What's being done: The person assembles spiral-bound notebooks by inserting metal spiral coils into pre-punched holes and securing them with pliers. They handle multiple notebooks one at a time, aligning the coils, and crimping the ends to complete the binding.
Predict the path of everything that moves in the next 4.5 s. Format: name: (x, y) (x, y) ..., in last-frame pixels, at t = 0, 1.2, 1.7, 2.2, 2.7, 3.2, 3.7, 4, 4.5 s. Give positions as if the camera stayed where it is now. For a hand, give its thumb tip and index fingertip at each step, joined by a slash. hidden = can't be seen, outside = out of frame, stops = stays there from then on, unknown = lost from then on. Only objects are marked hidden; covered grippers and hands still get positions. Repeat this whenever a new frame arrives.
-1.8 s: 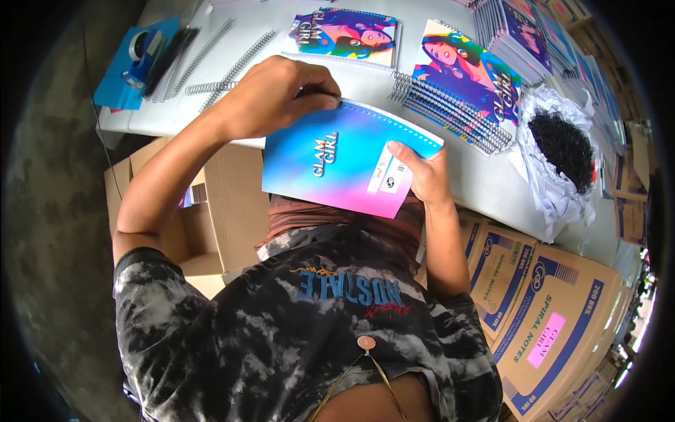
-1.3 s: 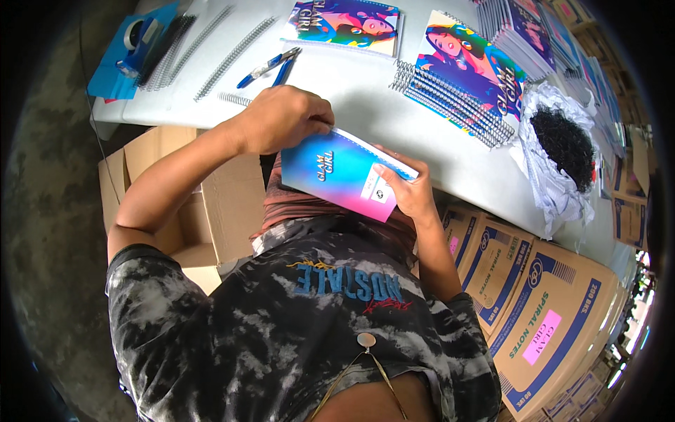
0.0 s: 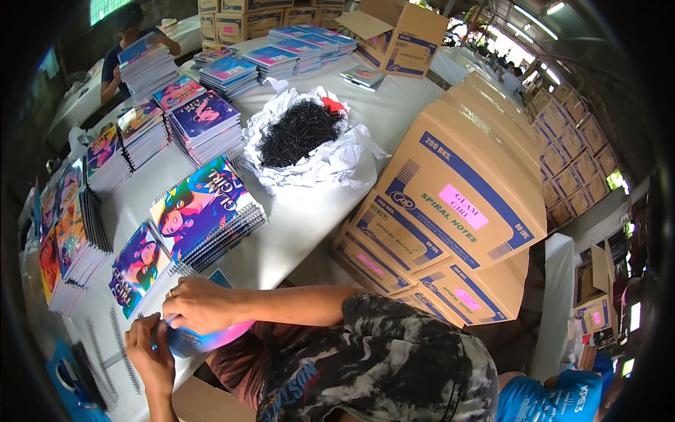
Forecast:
Glam Girl notebook: (208, 327) (207, 347) (192, 341) (189, 342) (185, 328) stops
metal spiral coil: (160, 322) (164, 330) (151, 342) (124, 367) (150, 342) (137, 335) (142, 334) (148, 338) (145, 339)
left hand: (163, 328)/(157, 321) (163, 326)/(174, 331) (166, 332)/(157, 323) (160, 335)/(151, 323) (163, 336)/(154, 328) (158, 330)/(149, 318) (157, 327)/(149, 316) (160, 331)/(153, 325) (160, 331)/(150, 322)
right hand: (177, 326)/(177, 319) (178, 321)/(174, 311) (173, 322)/(167, 314) (169, 324)/(162, 312) (190, 309)/(183, 296) (198, 301)/(184, 295) (199, 305)/(183, 300) stops

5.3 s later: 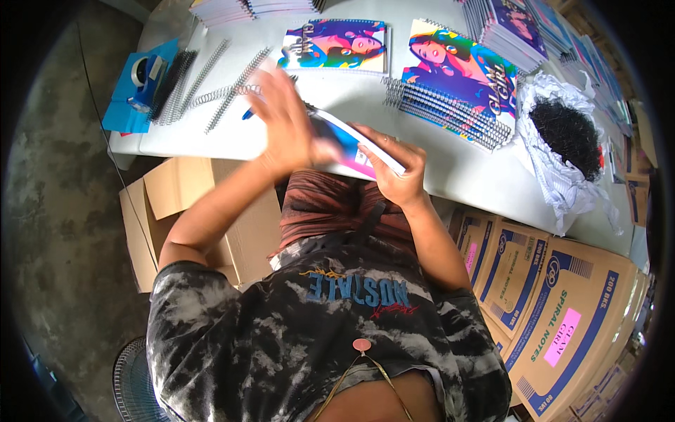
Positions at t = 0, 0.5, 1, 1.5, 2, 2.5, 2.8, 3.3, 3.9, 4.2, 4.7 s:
Glam Girl notebook: (343, 142) (345, 133) (343, 139) (342, 148) (339, 152) (339, 152) (341, 150) (343, 138) (344, 138) (342, 130) (331, 135)
metal spiral coil: (248, 90) (260, 82) (219, 97) (215, 110) (209, 116) (208, 110) (215, 108) (230, 92) (225, 86) (296, 98) (263, 92)
left hand: (341, 166)/(278, 85) (323, 122)/(316, 86) (318, 112)/(323, 98) (319, 123)/(323, 103) (324, 118)/(320, 108) (322, 108)/(318, 104) (320, 118)/(315, 105) (314, 131)/(310, 117) (310, 115)/(315, 92) (317, 115)/(316, 77) (341, 183)/(303, 107)
right hand: (366, 151)/(357, 128) (378, 138)/(371, 117) (379, 140)/(370, 119) (376, 143)/(368, 122) (376, 141)/(369, 122) (379, 137)/(373, 124) (379, 140)/(371, 121) (370, 154)/(356, 131) (374, 134)/(368, 115) (372, 135)/(365, 113) (358, 146)/(349, 124)

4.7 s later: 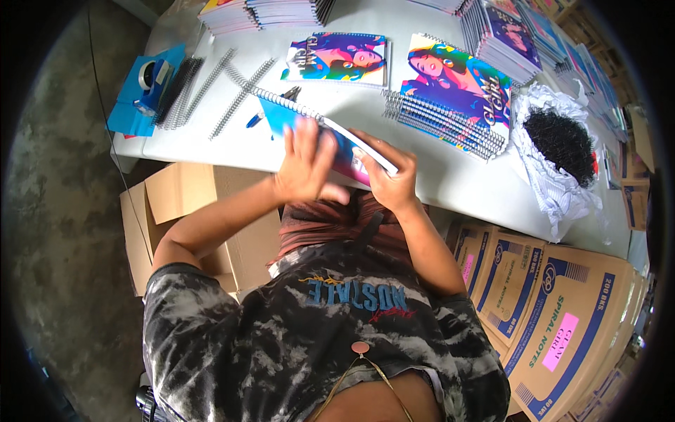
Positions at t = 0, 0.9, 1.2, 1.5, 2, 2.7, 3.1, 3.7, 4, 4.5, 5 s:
Glam Girl notebook: (335, 142) (349, 145) (324, 141) (321, 151) (327, 130) (347, 140) (342, 97) (344, 147) (411, 101) (473, 83) (467, 81)
metal spiral coil: (272, 98) (302, 88) (275, 102) (275, 109) (286, 97) (319, 108) (359, 66) (382, 117) (455, 86) (489, 57) (477, 51)
left hand: (343, 189)/(311, 114) (317, 121)/(323, 112) (304, 134)/(299, 114) (316, 173)/(273, 113) (348, 199)/(340, 127) (368, 204)/(368, 128) (308, 154)/(298, 95) (328, 105)/(333, 95) (373, 88)/(374, 60) (415, 69)/(409, 69) (346, 89)/(350, 66)
right hand: (361, 154)/(353, 132) (358, 154)/(354, 135) (346, 161)/(334, 136) (345, 168)/(337, 140) (357, 157)/(352, 133) (353, 156)/(351, 127) (305, 183)/(304, 86) (348, 121)/(360, 104) (438, 95)/(464, 76) (518, 128)/(514, 114) (512, 143)/(536, 136)

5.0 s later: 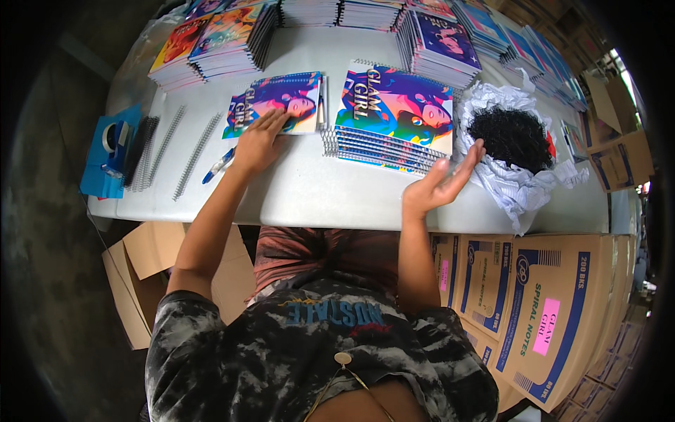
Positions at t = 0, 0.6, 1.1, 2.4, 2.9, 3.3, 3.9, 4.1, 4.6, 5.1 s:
Glam Girl notebook: (274, 103) (300, 170) (305, 161) (302, 164) (305, 165) (285, 189) (282, 193) (277, 192) (272, 187) (273, 174)
metal spiral coil: (196, 156) (196, 156) (195, 146) (201, 167) (174, 130) (178, 152) (205, 162) (228, 178) (205, 157) (241, 156)
left hand: (286, 135)/(287, 111) (257, 175)/(247, 145) (203, 135)/(196, 133) (226, 135)/(231, 145) (253, 149)/(228, 97) (255, 186)/(208, 147) (273, 217)/(227, 155) (270, 214)/(205, 146) (291, 233)/(263, 179) (311, 263)/(301, 192)
right hand: (446, 157)/(470, 143) (341, 168)/(353, 146) (337, 170)/(340, 160) (337, 169)/(330, 154) (339, 174)/(326, 159) (318, 199)/(308, 182) (309, 207)/(299, 190) (309, 202)/(298, 184) (304, 200)/(291, 182) (299, 197)/(289, 174)

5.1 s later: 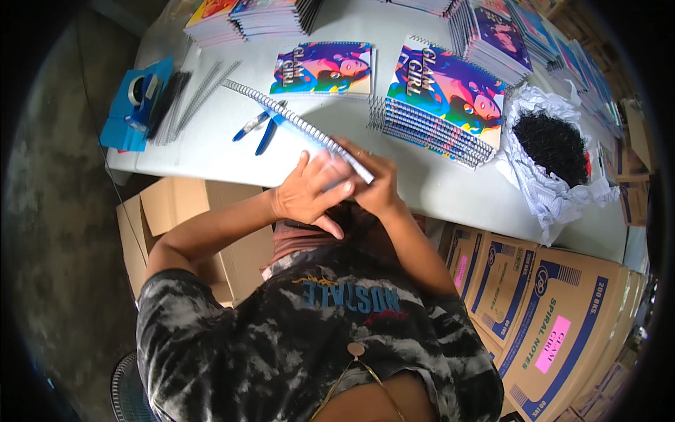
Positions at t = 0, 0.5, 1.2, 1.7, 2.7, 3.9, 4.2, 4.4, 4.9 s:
Glam Girl notebook: (313, 137) (295, 131) (305, 161) (375, 89) (451, 78) stops
Glam Girl notebook: (323, 69) (323, 69) (323, 69) (325, 63) (330, 53) (346, 134) (364, 133) (360, 132) (357, 138)
metal spiral coil: (283, 112) (286, 119) (323, 119) (443, 132) (438, 107) stops
metal spiral coil: (206, 96) (206, 96) (206, 96) (206, 96) (206, 96) (234, 84) (273, 99) (275, 99) (231, 77)
left hand: (341, 236)/(344, 159) (349, 233)/(341, 163) (286, 121)/(294, 109) (319, 60)/(296, 14) (302, 63)/(307, 56) (242, 77)/(238, 75) (273, 90)/(277, 109) (280, 93)/(278, 112) (287, 110)/(295, 83)
right hand: (339, 164)/(332, 138) (322, 168)/(320, 133) (302, 129)/(314, 115) (450, 79)/(482, 66) (436, 138)/(460, 123) (387, 148)/(387, 133) (402, 147)/(404, 132) (399, 148)/(401, 132) (396, 151)/(395, 134)

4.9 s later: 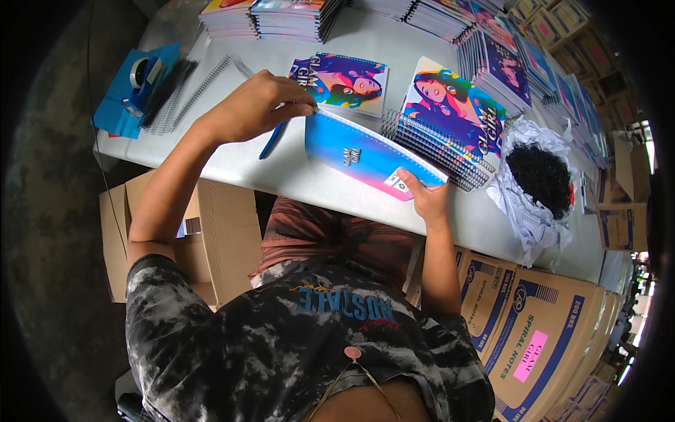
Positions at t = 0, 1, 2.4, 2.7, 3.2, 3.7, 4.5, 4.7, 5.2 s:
Glam Girl notebook: (367, 156) (338, 173) (328, 170) (317, 164) (320, 149) (336, 165) (325, 194) (342, 176) (433, 130)
metal spiral coil: (251, 76) (252, 97) (318, 158) (308, 137) (301, 113) (366, 172) (324, 121) (372, 144) (506, 135)
left hand: (304, 119)/(315, 94) (281, 141)/(234, 88) (323, 188)/(292, 107) (344, 223)/(336, 154) (356, 209)/(353, 145) (370, 186)/(356, 88) (280, 126)/(285, 111) (334, 134)/(341, 121) (402, 95)/(391, 75)
right hand: (400, 172)/(401, 156) (368, 188)/(367, 169) (349, 186)/(348, 161) (336, 186)/(332, 159) (341, 173)/(342, 150) (344, 175)/(340, 150) (337, 144)/(333, 116) (354, 148)/(360, 134) (518, 158)/(546, 143)

